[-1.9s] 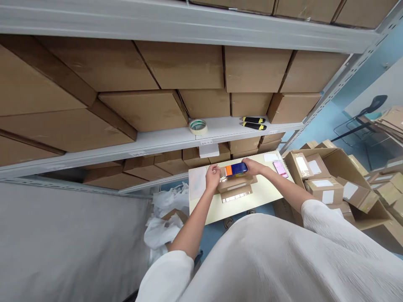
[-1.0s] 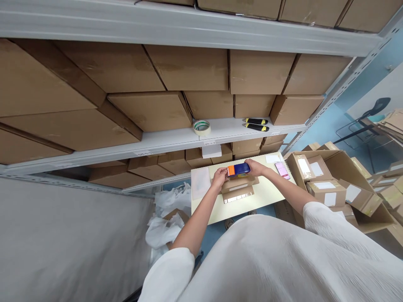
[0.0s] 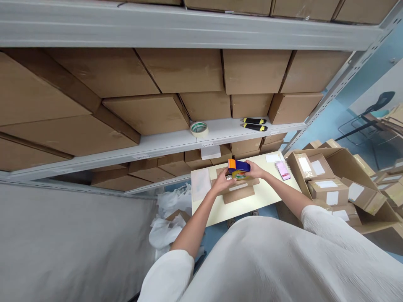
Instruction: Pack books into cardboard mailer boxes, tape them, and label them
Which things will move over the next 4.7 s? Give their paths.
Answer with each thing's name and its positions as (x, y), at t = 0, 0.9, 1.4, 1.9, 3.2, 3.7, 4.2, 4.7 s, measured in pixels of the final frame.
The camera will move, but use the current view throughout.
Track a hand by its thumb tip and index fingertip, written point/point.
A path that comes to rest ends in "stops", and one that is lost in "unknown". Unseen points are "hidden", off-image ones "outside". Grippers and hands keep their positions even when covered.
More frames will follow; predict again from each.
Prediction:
left hand: (236, 179)/(233, 169) (234, 180)/(230, 172) (234, 181)/(231, 172) (234, 180)/(230, 172) (227, 176)/(223, 170) (225, 173)/(216, 169) (226, 173)/(218, 170) (230, 173)/(224, 169)

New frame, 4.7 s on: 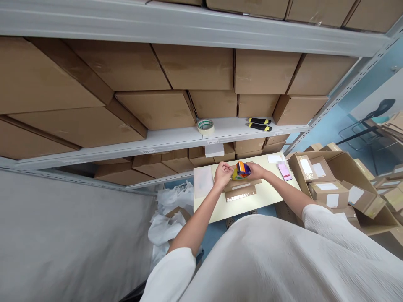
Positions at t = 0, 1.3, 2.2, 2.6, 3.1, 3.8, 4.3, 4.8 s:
left hand: (234, 170)/(228, 167) (232, 167)/(225, 161) (236, 165)/(224, 161) (231, 169)/(221, 165) (224, 168)/(213, 168) (219, 169)/(207, 170) (217, 167)/(207, 168) (224, 166)/(214, 165)

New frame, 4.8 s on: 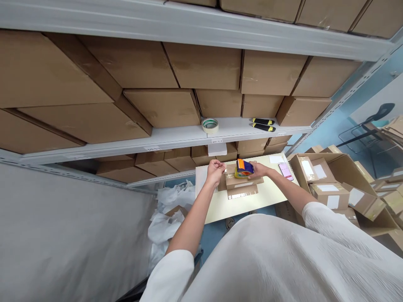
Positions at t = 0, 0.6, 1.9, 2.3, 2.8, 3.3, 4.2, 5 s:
blue and orange tape dispenser: (244, 168) (244, 168) (244, 168) (244, 168) (244, 169) (243, 170) (237, 169) (236, 165)
left hand: (228, 165)/(218, 163) (229, 163)/(219, 162) (233, 167)/(225, 164) (237, 171)/(230, 166) (237, 163)/(229, 160) (236, 158)/(227, 157) (222, 167)/(213, 168) (219, 168)/(212, 169)
right hand: (248, 179)/(246, 168) (246, 179)/(245, 168) (249, 175)/(246, 167) (249, 175)/(245, 166) (249, 176)/(245, 168) (247, 177)/(245, 168) (241, 177)/(242, 169) (245, 171)/(243, 164)

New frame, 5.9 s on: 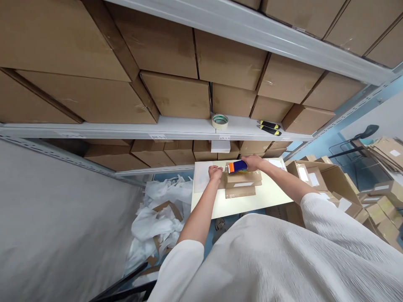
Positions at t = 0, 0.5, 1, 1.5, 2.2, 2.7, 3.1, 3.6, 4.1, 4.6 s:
blue and orange tape dispenser: (238, 166) (237, 168) (239, 167) (239, 168) (240, 168) (239, 168) (244, 167) (249, 168) (264, 167) (271, 169)
left hand: (224, 169)/(216, 167) (222, 169)/(214, 169) (224, 170)/(217, 169) (227, 171)/(223, 169) (239, 177)/(233, 164) (237, 181)/(233, 162) stops
right hand: (246, 171)/(243, 163) (247, 171)/(242, 164) (247, 170)/(243, 163) (247, 172)/(243, 164) (248, 171)/(243, 165) (248, 171)/(243, 165) (253, 171)/(246, 164) (260, 172)/(252, 164) (274, 169)/(266, 164) (281, 171)/(274, 165)

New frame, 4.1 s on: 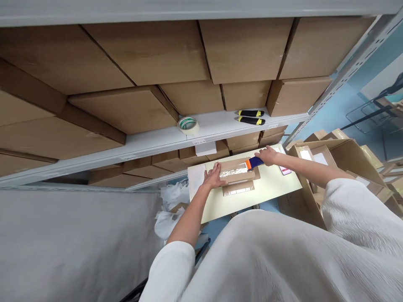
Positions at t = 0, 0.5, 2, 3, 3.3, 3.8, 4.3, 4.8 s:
blue and orange tape dispenser: (255, 162) (264, 163) (268, 162) (263, 166) (269, 167) (269, 172) (268, 169) (271, 174)
left hand: (228, 182)/(221, 162) (228, 182)/(221, 163) (246, 181)/(247, 159) (247, 181)/(247, 159) (246, 181)/(247, 159) (247, 181)/(247, 159) (247, 181)/(247, 159) (252, 180)/(247, 159)
right hand: (266, 163)/(258, 157) (276, 163)/(268, 157) (280, 162)/(272, 157) (271, 168)/(267, 164) (275, 173)/(272, 166) (272, 168)/(273, 170) (271, 174)/(272, 170) (269, 179)/(270, 175)

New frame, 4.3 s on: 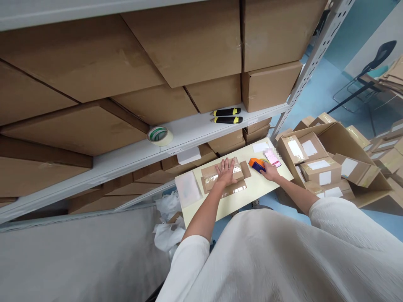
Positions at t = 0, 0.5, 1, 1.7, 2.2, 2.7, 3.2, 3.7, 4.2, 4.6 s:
small cardboard mailer box: (225, 176) (226, 177) (226, 177) (224, 176) (224, 176) (219, 177) (218, 178) (221, 184) (219, 181) (218, 180)
left hand: (236, 181)/(233, 159) (241, 180)/(233, 159) (225, 171)/(221, 162) (214, 175)/(198, 168) (214, 173)/(200, 170) (200, 173)/(197, 172) (206, 190)/(195, 182) (207, 187)/(195, 182) (204, 181)/(190, 176) (202, 187)/(186, 185)
right hand: (261, 170)/(262, 166) (259, 176)/(261, 170) (256, 171)/(258, 167) (238, 168)/(238, 163) (229, 167)/(237, 164) (232, 166)/(236, 164) (236, 174)/(239, 172) (236, 176)/(238, 169) (232, 171)/(236, 159) (237, 174)/(242, 162)

